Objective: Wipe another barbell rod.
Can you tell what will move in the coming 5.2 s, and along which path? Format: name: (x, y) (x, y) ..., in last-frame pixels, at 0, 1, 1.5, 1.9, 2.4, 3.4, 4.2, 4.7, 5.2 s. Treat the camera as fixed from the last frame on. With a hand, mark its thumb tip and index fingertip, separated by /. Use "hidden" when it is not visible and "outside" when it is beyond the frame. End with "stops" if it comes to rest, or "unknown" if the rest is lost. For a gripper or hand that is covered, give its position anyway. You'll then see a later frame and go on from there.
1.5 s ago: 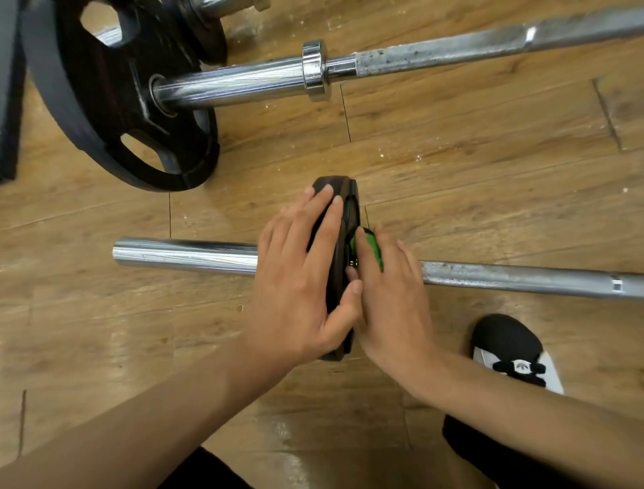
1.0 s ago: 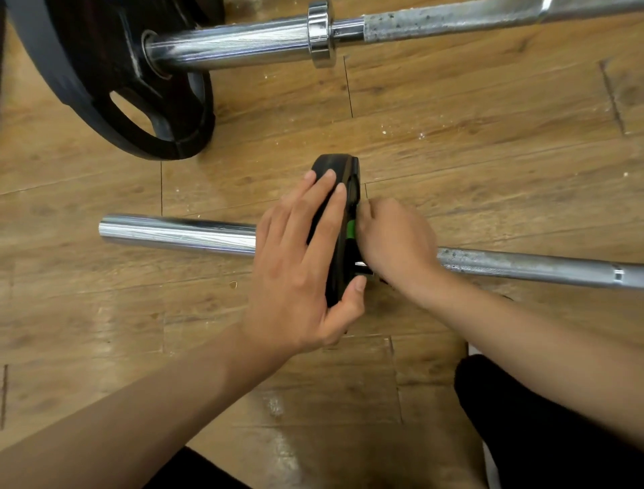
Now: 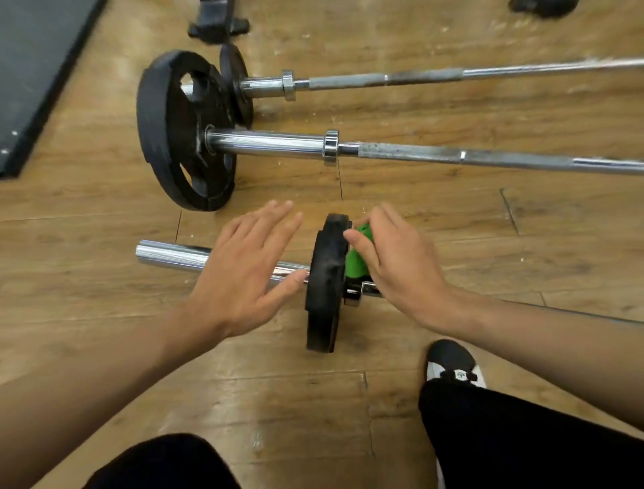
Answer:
green cloth with black trim: (359, 254) (253, 262) (293, 260) (260, 262) (261, 261) (269, 268) (259, 295) (235, 281) (279, 285)
left hand: (307, 262)/(300, 215) (255, 262)/(252, 230) (288, 256)/(284, 243) (252, 262)/(249, 244) (256, 257)/(256, 244) (275, 258)/(268, 254) (261, 279)/(253, 285) (238, 278)/(235, 261) (296, 294)/(294, 271)
right hand: (345, 226)/(360, 233) (254, 275)/(244, 218) (288, 257)/(316, 257) (296, 258)/(306, 246) (308, 245)/(304, 232) (301, 256)/(300, 244) (288, 305)/(310, 287) (293, 296)/(306, 278) (297, 282)/(308, 274)

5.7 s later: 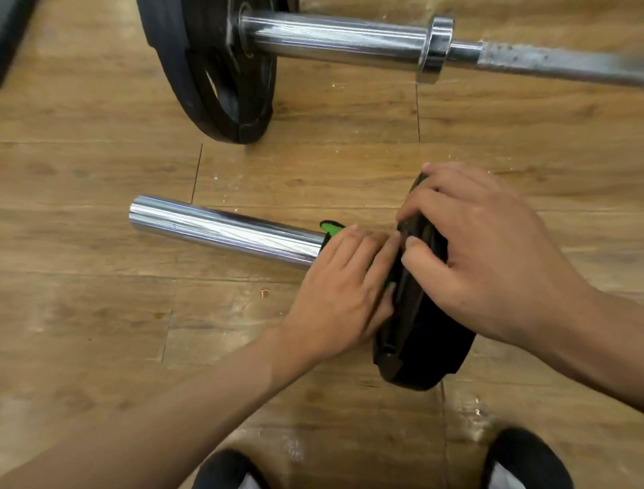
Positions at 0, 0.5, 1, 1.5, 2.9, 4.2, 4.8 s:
green cloth with black trim: (344, 245) (382, 236) (385, 208) (307, 200) (347, 297) (256, 259) (295, 259)
left hand: (388, 278)/(385, 236) (395, 246)/(371, 220) (396, 221)/(378, 194) (333, 212)/(297, 179) (362, 289)/(328, 288) (245, 229)/(233, 228) (292, 246)/(275, 235)
right hand: (407, 237)/(403, 227) (411, 202)/(424, 184) (426, 149)/(413, 129) (426, 147)/(411, 133) (388, 342)/(380, 266) (410, 252)/(392, 205) (357, 277)/(388, 268)

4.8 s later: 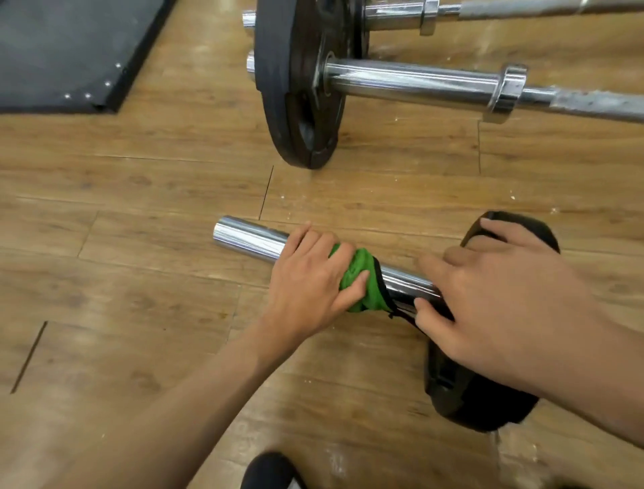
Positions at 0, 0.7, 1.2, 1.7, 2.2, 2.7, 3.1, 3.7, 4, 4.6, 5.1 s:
green cloth with black trim: (357, 277) (332, 302) (345, 375) (332, 387) (240, 345) (253, 308) (331, 302) (409, 281) (344, 264) (374, 277) (349, 275)
left hand: (357, 265)/(339, 253) (333, 283)/(319, 287) (349, 370)/(329, 344) (334, 370)/(313, 364) (231, 312)/(226, 318) (264, 308)/(251, 281) (340, 312)/(323, 271) (432, 309)/(438, 267) (332, 257)/(344, 234) (404, 282)/(381, 260) (359, 264)/(344, 253)
right hand: (426, 300)/(453, 295) (441, 326)/(437, 315) (425, 479)/(430, 428) outside/(429, 465) outside/(428, 435) (429, 367)/(425, 343) (426, 377)/(457, 360) (440, 286)/(443, 285) (438, 274)/(440, 269) (443, 295)/(450, 285) (453, 294)/(464, 280)

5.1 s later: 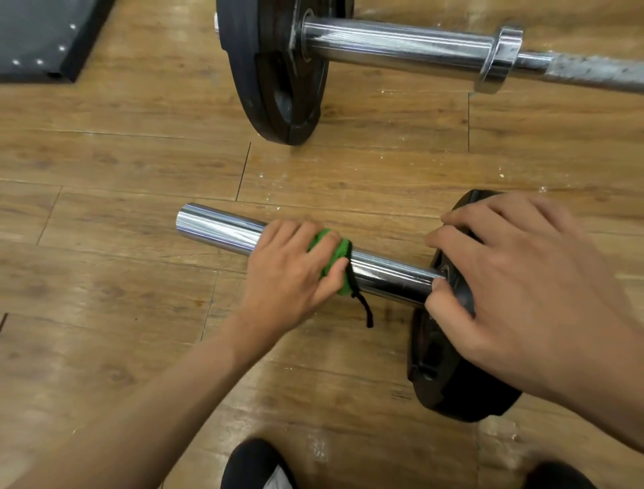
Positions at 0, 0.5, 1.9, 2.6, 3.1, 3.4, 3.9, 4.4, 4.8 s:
green cloth with black trim: (330, 259) (261, 245) (380, 301) (376, 339) (293, 303) (260, 266) (358, 274) (293, 252) (358, 269)
left hand: (340, 247)/(325, 235) (259, 223)/(255, 226) (388, 293)/(361, 295) (385, 353)/(374, 326) (298, 295)/(284, 276) (284, 246)/(257, 255) (373, 245)/(348, 261) (285, 210)/(274, 227) (381, 298)/(375, 254)
right hand: (437, 279)/(449, 263) (430, 284)/(450, 274) (398, 341)/(412, 322) (436, 396)/(411, 318) (450, 352)/(426, 282) (413, 347)/(431, 311) (432, 260)/(436, 243) (426, 248)/(434, 241) (425, 280)/(448, 276)

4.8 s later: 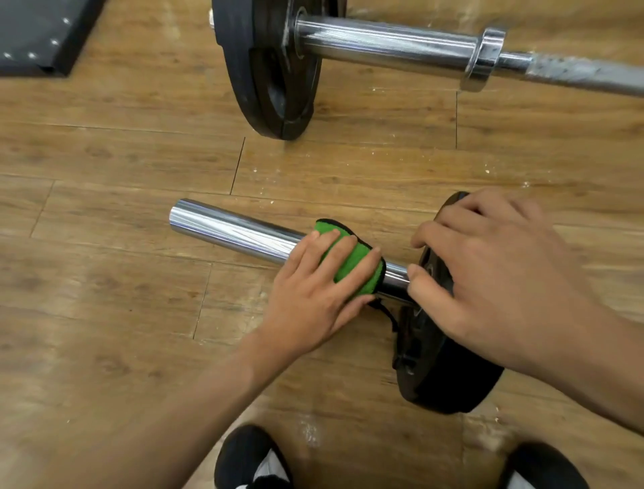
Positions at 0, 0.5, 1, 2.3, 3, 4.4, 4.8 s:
green cloth with black trim: (348, 258) (378, 271) (360, 290) (205, 293) (245, 254) (286, 256) (362, 287)
left hand: (371, 285)/(365, 244) (400, 284)/(392, 259) (372, 277)/(349, 276) (206, 265)/(204, 262) (264, 259)/(247, 231) (290, 236)/(281, 241) (378, 292)/(352, 268)
right hand: (410, 262)/(433, 262) (418, 274)/(429, 256) (417, 310)/(417, 286) (407, 371)/(396, 300) (421, 308)/(417, 280) (428, 280)/(425, 282) (424, 319)/(420, 305)

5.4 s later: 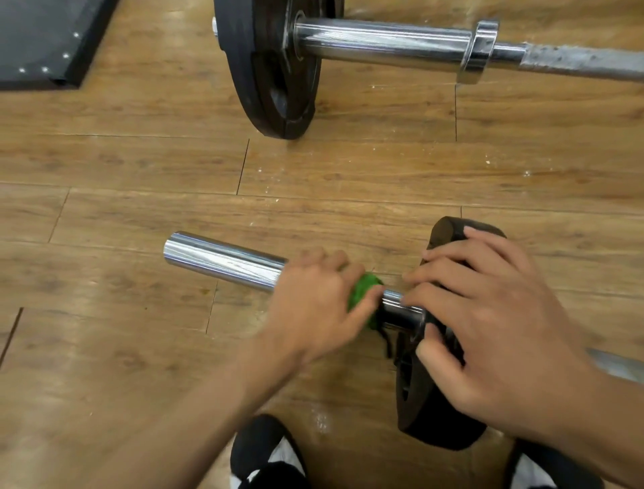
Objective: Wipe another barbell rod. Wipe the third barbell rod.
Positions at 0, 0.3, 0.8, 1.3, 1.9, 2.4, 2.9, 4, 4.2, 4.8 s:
green cloth with black trim: (362, 294) (329, 301) (343, 280) (347, 296) (165, 287) hidden hidden outside outside outside
left hand: (374, 284)/(350, 285) (347, 306)/(324, 274) (361, 286)/(337, 261) (362, 291)/(346, 280) (217, 270)/(147, 280) unknown
right hand: (426, 332)/(412, 318) (431, 363)/(419, 339) (440, 297)/(418, 291) (410, 350)/(398, 309) outside/(434, 347) unknown

